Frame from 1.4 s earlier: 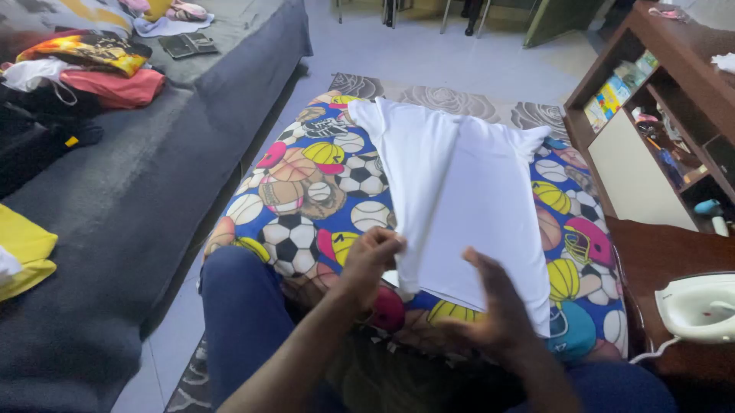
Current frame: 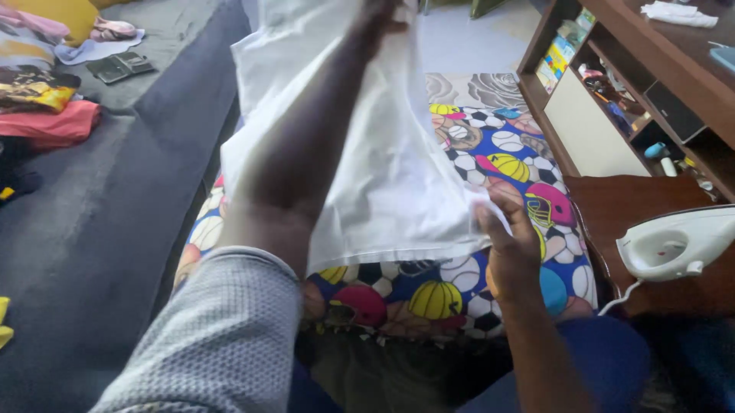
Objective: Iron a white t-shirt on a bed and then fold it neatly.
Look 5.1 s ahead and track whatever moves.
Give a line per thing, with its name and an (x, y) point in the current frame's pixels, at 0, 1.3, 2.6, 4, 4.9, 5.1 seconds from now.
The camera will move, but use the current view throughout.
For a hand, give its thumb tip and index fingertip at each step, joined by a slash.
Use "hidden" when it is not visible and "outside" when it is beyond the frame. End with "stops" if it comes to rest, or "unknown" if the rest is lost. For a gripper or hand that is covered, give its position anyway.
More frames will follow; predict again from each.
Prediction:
white t-shirt: (367, 149) (395, 199) hidden (391, 159) (387, 167) (387, 166)
right hand: (482, 211)/(484, 195) (536, 270)/(542, 267) unknown

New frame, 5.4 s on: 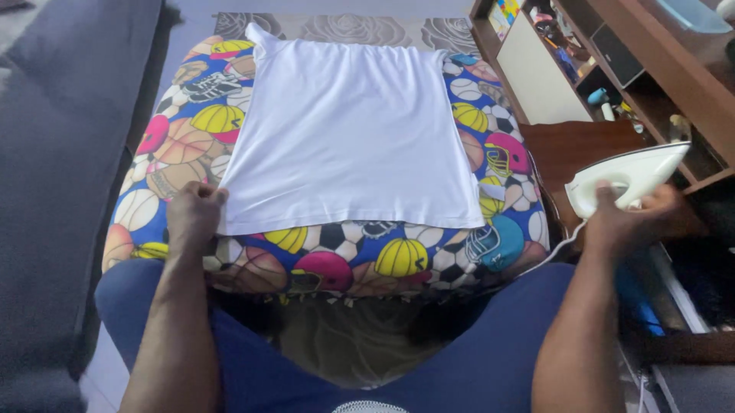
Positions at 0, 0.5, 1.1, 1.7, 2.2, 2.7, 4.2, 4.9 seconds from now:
white t-shirt: (350, 132) (346, 135) (329, 135) (329, 136) (324, 135) (332, 142) (347, 136) (362, 127)
white electric iron: (624, 179) (622, 180) (434, 180) (428, 146) (413, 201) (388, 150) (400, 162) (278, 132)
left hand: (224, 191)/(212, 195) (223, 178)/(213, 184) (230, 166)/(219, 170) (224, 163)/(210, 163) (223, 164)/(211, 167) (228, 170)/(214, 171) (247, 114)/(237, 125) (249, 112)/(245, 116)
right hand: (586, 187)/(644, 191) (624, 188)/(666, 185) (451, 157)/(477, 158) (442, 125)/(463, 127) (435, 188)/(464, 176) (402, 134)/(414, 138) (421, 132)/(431, 141) (281, 100)/(292, 111)

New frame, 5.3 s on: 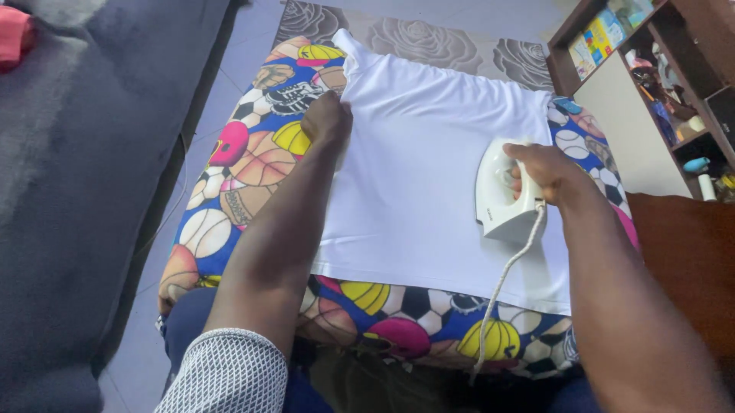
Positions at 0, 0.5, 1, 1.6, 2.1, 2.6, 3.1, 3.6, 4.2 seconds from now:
white t-shirt: (436, 172) (477, 144) (482, 170) (473, 173) (478, 179) (478, 179) (447, 150) (462, 165) (468, 164)
white electric iron: (508, 189) (369, 134) (372, 171) (344, 204) (330, 228) (342, 176) (459, 218) (406, 260) (401, 262)
left hand: (347, 104)/(336, 106) (337, 145)/(323, 148) (332, 199)/(325, 193) (293, 202)/(288, 204) (275, 186)/(265, 176) (262, 170)/(251, 152) (325, 186)/(302, 180) (325, 186)/(312, 183) (326, 178)/(316, 166)
right hand: (502, 146)/(504, 155) (362, 77)/(365, 93) (367, 110)/(369, 126) (333, 132)/(342, 139) (317, 168)/(332, 172) (342, 114)/(346, 124) (431, 199)/(434, 187) (392, 266)/(371, 227) (391, 273)/(366, 234)

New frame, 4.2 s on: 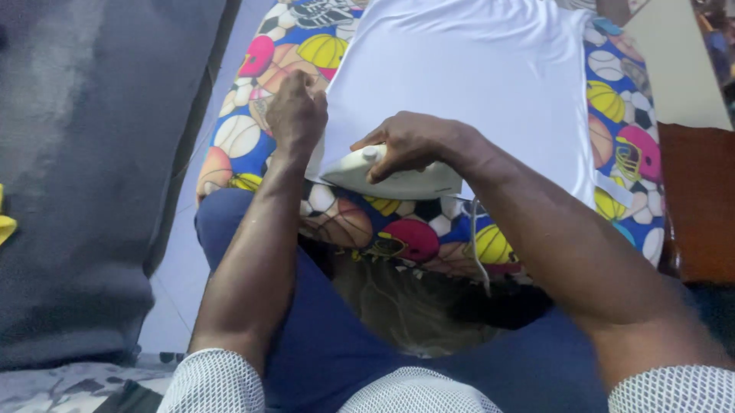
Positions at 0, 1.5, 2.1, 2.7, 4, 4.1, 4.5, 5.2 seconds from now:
white t-shirt: (465, 86) (450, 92) (448, 91) (454, 95) (493, 73) (477, 97) (427, 92) (482, 81)
white electric iron: (390, 174) (574, 188) (571, 213) (579, 224) (431, 95) (381, 88) (470, 85) (390, 74)
left hand: (324, 97)/(315, 86) (383, 132)/(368, 95) (384, 135)/(369, 98) (385, 130)/(365, 93) (368, 114)/(353, 87) (356, 105)/(343, 83) (384, 122)/(366, 84) (369, 99)/(351, 72)
right hand: (379, 181)/(359, 149) (581, 150)/(599, 150) (580, 176)/(611, 170) (590, 189)/(597, 184) (426, 43)/(427, 50) (370, 31)/(373, 39) (462, 49)/(463, 58) (383, 19)/(384, 30)

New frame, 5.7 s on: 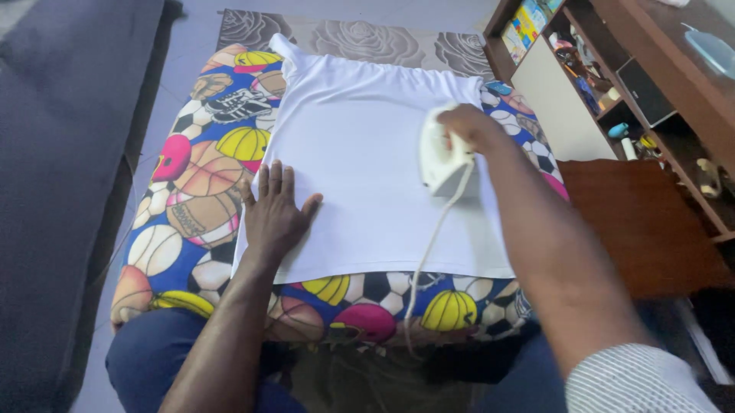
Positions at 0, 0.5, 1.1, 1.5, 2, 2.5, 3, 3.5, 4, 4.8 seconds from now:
white t-shirt: (373, 166) (400, 159) (392, 164) (388, 165) (392, 172) (401, 175) (407, 169) (408, 175) (439, 240) (418, 240)
white electric iron: (446, 151) (337, 202) (509, 224) (448, 180) (485, 236) (679, 205) (669, 206) (670, 233) stops
left hand: (317, 196)/(283, 167) (261, 185)/(251, 161) (352, 214)/(323, 173) (327, 201)/(292, 168) (304, 195)/(271, 168) (382, 229)/(362, 188) (336, 197)/(324, 172) (280, 183)/(270, 185) (239, 272)/(233, 272) (286, 273)/(267, 275)
right hand: (435, 120)/(437, 132) (326, 159)/(320, 156) (493, 182)/(495, 187) (444, 134)/(445, 143) (465, 204)/(471, 191) (672, 210)/(682, 209) (645, 217)/(674, 220) (522, 205)/(534, 204) (620, 284)/(609, 290) (528, 254)/(538, 257)

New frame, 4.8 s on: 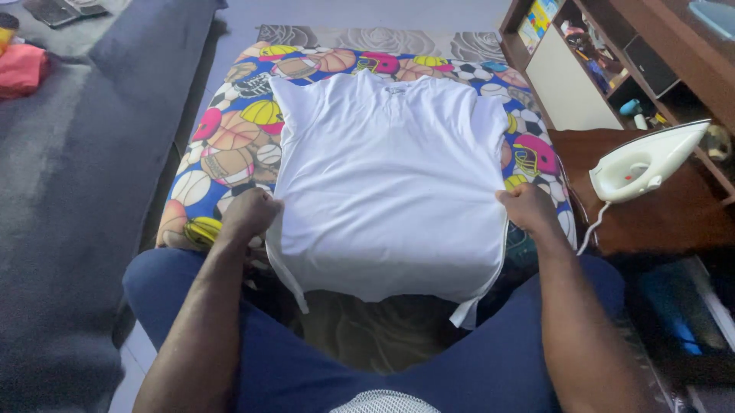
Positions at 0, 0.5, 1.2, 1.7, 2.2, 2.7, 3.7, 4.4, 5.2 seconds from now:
white t-shirt: (393, 184) (402, 193) (382, 178) (388, 181) (386, 189) (376, 180) (394, 173) (389, 177) (393, 188)
left hand: (279, 203)/(265, 206) (264, 145)/(265, 148) (262, 106)/(252, 109) (282, 117)/(269, 122) (254, 100)/(234, 114) (249, 87)/(238, 87) (265, 120)/(250, 130) (269, 196)/(269, 201) (267, 215)/(263, 205)
right hand: (495, 196)/(508, 202) (529, 162)/(527, 164) (519, 150)/(524, 151) (507, 153)/(524, 152) (511, 125)/(523, 138) (523, 111)/(536, 117) (534, 146)/(544, 163) (511, 200)/(506, 206) (575, 218)/(596, 219)

